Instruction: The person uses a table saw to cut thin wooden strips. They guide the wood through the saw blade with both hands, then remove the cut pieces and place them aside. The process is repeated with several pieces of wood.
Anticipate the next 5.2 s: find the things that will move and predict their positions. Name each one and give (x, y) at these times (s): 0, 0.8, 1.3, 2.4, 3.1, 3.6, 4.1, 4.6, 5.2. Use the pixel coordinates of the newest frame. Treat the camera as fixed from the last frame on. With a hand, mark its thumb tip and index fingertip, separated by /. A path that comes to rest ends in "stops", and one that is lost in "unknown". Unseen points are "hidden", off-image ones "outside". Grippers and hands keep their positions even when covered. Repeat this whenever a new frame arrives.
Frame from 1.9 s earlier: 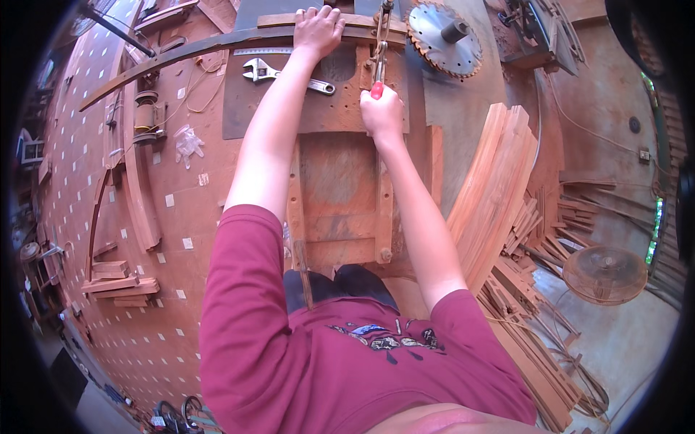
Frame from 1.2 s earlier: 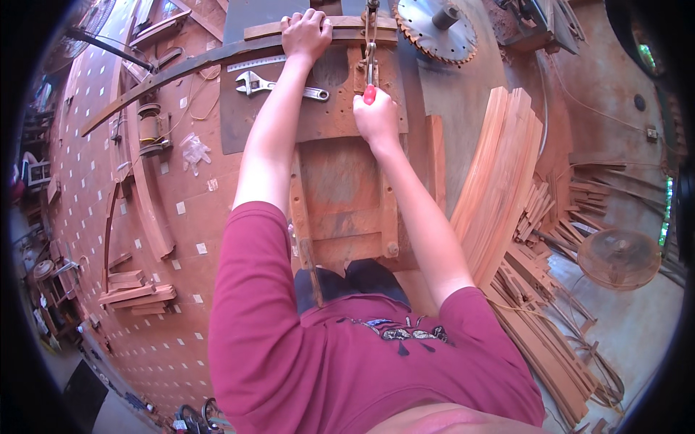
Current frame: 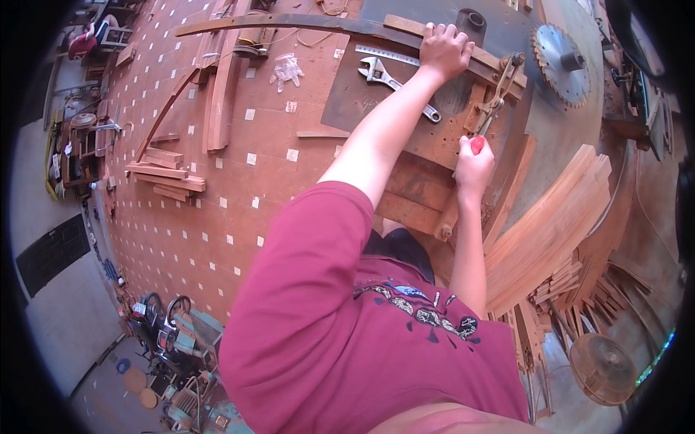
short light wooden strip: (458, 46) outside outside (448, 74) (466, 1) outside (467, 13) (454, 59) (453, 64)
sliding saw table with long fence: (424, 92) (450, 35) (446, 39) (430, 102) (444, 45) (449, 25) (439, 53) (430, 105) (428, 115)
red-handled toggle clamp: (493, 109) (505, 41) (501, 46) (468, 148) (500, 50) (507, 27) (504, 64) (503, 142) (503, 142)
left hand: (472, 46)/(461, 42) outside outside (459, 71)/(452, 67) outside outside (476, 9)/(467, 7) (477, 61)/(467, 59) (475, 66)/(466, 63)
right hand: (464, 137)/(466, 148) (485, 62)/(485, 68) (479, 67)/(481, 73) (443, 176)/(448, 183) (478, 75)/(480, 82) (487, 49)/(489, 57) (480, 88)/(488, 97) (521, 72)/(531, 80) (524, 80)/(538, 93)

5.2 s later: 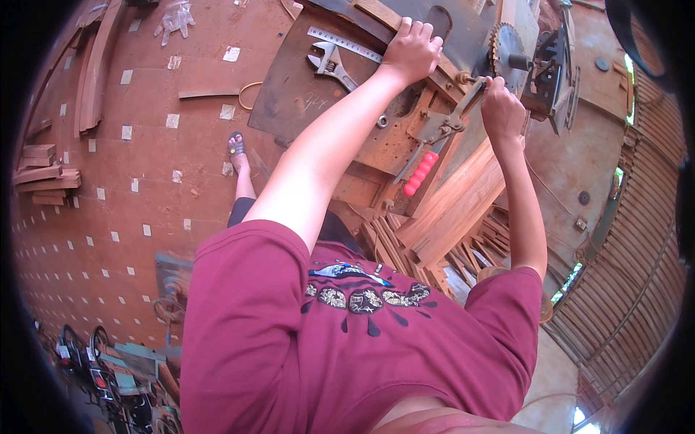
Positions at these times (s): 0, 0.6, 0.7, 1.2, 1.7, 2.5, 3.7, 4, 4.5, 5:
short light wooden strip: (413, 41) (412, 43) (410, 40) (419, 13) outside outside (405, 49) hidden hidden hidden
sliding saw table with long fence: (369, 87) (369, 88) (368, 85) (379, 49) (410, 0) (407, 13) (377, 89) (374, 77) hidden hidden
red-handled toggle clamp: (447, 128) (447, 128) (447, 128) (450, 91) (477, 25) (465, 39) (419, 126) (428, 103) hidden hidden
left hand: (438, 50)/(429, 44) (438, 50)/(429, 44) (436, 50)/(428, 44) (442, 22)/(433, 16) outside outside (413, 46)/(403, 42) (432, 23)/(422, 16) unknown
right hand: (485, 78)/(494, 93) (486, 81)/(497, 92) (482, 92)/(494, 98) (425, 119)/(441, 110) (459, 40)/(468, 39) (438, 64)/(450, 61) (392, 161)/(406, 151) (411, 127)/(426, 115) unknown

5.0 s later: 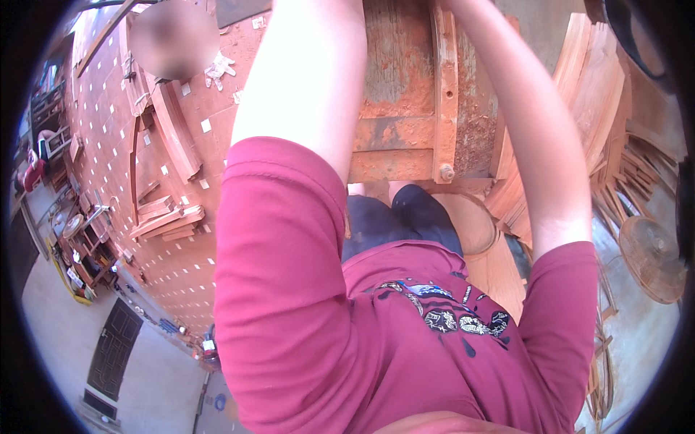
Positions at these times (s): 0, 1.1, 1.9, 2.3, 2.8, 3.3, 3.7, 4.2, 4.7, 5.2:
sliding saw table with long fence: hidden (345, 28) (340, 14) outside outside outside outside (325, 8) (332, 4) outside
red-handled toggle clamp: hidden (450, 27) (443, 10) outside outside outside outside (458, 23) (455, 5) (447, 4)
right hand: outside (432, 87)/(446, 68) (426, 50)/(433, 57) outside/(428, 4) outside outside (433, 20)/(434, 29) (438, 55)/(441, 70) (433, 42)/(433, 52) (427, 39)/(430, 48)

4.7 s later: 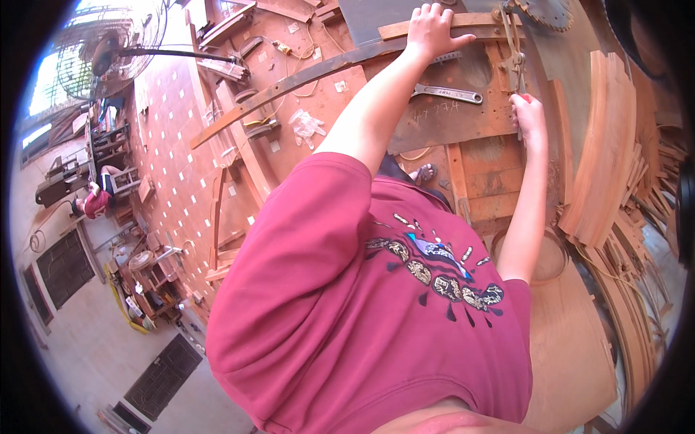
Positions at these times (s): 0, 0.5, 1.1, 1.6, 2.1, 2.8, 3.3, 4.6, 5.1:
short light wooden strip: (445, 23) (448, 21) (444, 11) (468, 65) (481, 118) hidden hidden (477, 110) (481, 121)
sliding saw table with long fence: (440, 71) (443, 60) (438, 48) (457, 102) (462, 148) (456, 145) (397, 87) (461, 134) (467, 143)
red-handled toggle clamp: (518, 65) (513, 65) (505, 50) (524, 112) (531, 165) hidden hidden (534, 154) (536, 166)
left hand: (472, 41)/(446, 17) (474, 38)/(448, 15) (466, 26)/(442, 4) (487, 85)/(465, 57) (497, 138)/(480, 111) (488, 72)/(466, 47) (462, 1)/outside (501, 131)/(487, 100) (502, 142)/(489, 112)
right hand: (511, 95)/(511, 102) (506, 93)/(509, 99) (500, 80)/(502, 86) (512, 142)/(515, 148) (516, 194)/(517, 194) (519, 133)/(522, 141) (502, 53)/(506, 61) (523, 188)/(522, 189) (522, 194)/(521, 197)

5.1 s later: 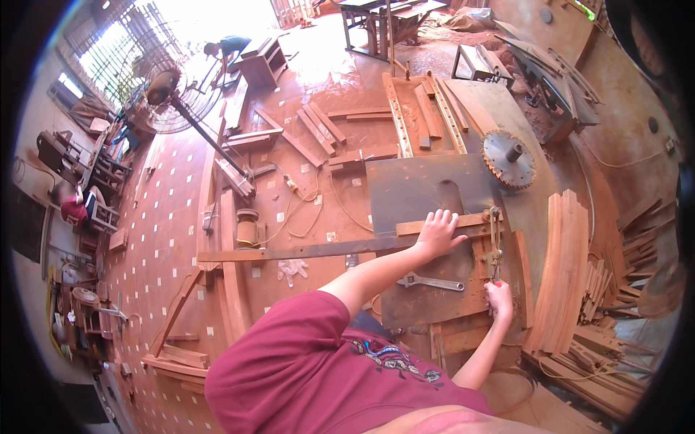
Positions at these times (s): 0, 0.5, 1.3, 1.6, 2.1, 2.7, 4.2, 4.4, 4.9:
short light wooden strip: (447, 222) (436, 178) (421, 136) (427, 146) (441, 197) (446, 215) (432, 150) (437, 173) (448, 220)
sliding saw table with long fence: (437, 244) (430, 203) (415, 162) (417, 173) (431, 226) (435, 238) (424, 177) (428, 200) (437, 243)
red-handled toggle clamp: (496, 257) (479, 207) (459, 157) (463, 170) (479, 230) (485, 250) (470, 176) (479, 203) (491, 260)
left hand: (465, 236)/(454, 215) (452, 191)/(440, 172) (434, 145)/(424, 128) (437, 157)/(427, 140) (451, 210)/(441, 190) (455, 229)/(446, 208) (441, 161)/(431, 143) (444, 181)/(437, 167) (451, 225)/(448, 213)
right hand: (487, 284)/(487, 288) (474, 231)/(480, 238) (456, 177)/(459, 184) (458, 192)/(460, 199) (472, 255)/(473, 258) (477, 275)/(480, 279) (462, 198)/(467, 201) (469, 230)/(471, 230) (488, 287)/(492, 294)

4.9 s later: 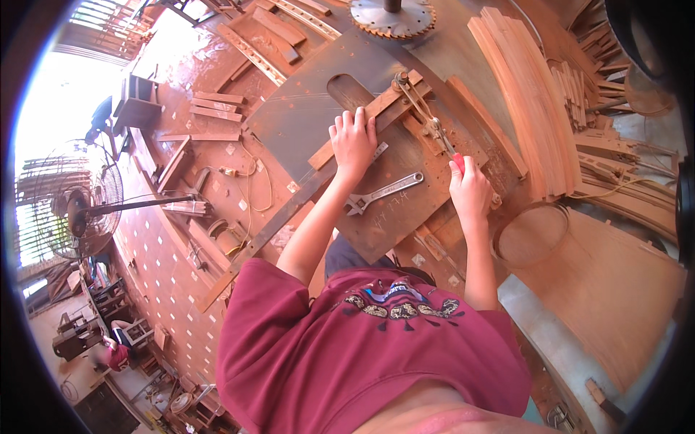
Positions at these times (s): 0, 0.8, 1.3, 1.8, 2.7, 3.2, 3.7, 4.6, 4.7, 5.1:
short light wooden strip: (365, 117) (330, 84) (305, 64) (214, 83) (294, 337) (354, 332) (340, 279) (367, 259) (367, 259) hidden
sliding saw table with long fence: (367, 150) (333, 119) (305, 92) (295, 85) (350, 154) stops
red-handled toggle clamp: (438, 130) (399, 85) (364, 53) (365, 51) (363, 34) (398, 26) (429, 43) (409, 94) (401, 104) (418, 137)
left hand: (372, 120)/(361, 110) (338, 82)/(329, 74) (314, 60)/(307, 55) (219, 85)/(221, 81) (298, 334)/(312, 340) (357, 319)/(360, 323) (350, 280)/(344, 273) (333, 302)/(337, 296) (332, 303)/(333, 293) (411, 266)/(395, 251)
right hand: (451, 161)/(461, 165) (413, 111)/(427, 117) (382, 73)/(400, 79) (379, 70)/(395, 75) (370, 51)/(386, 46) (410, 41)/(427, 39) (442, 57)/(457, 66) (419, 124)/(425, 120) (413, 129)/(421, 125) (432, 207)/(430, 179)

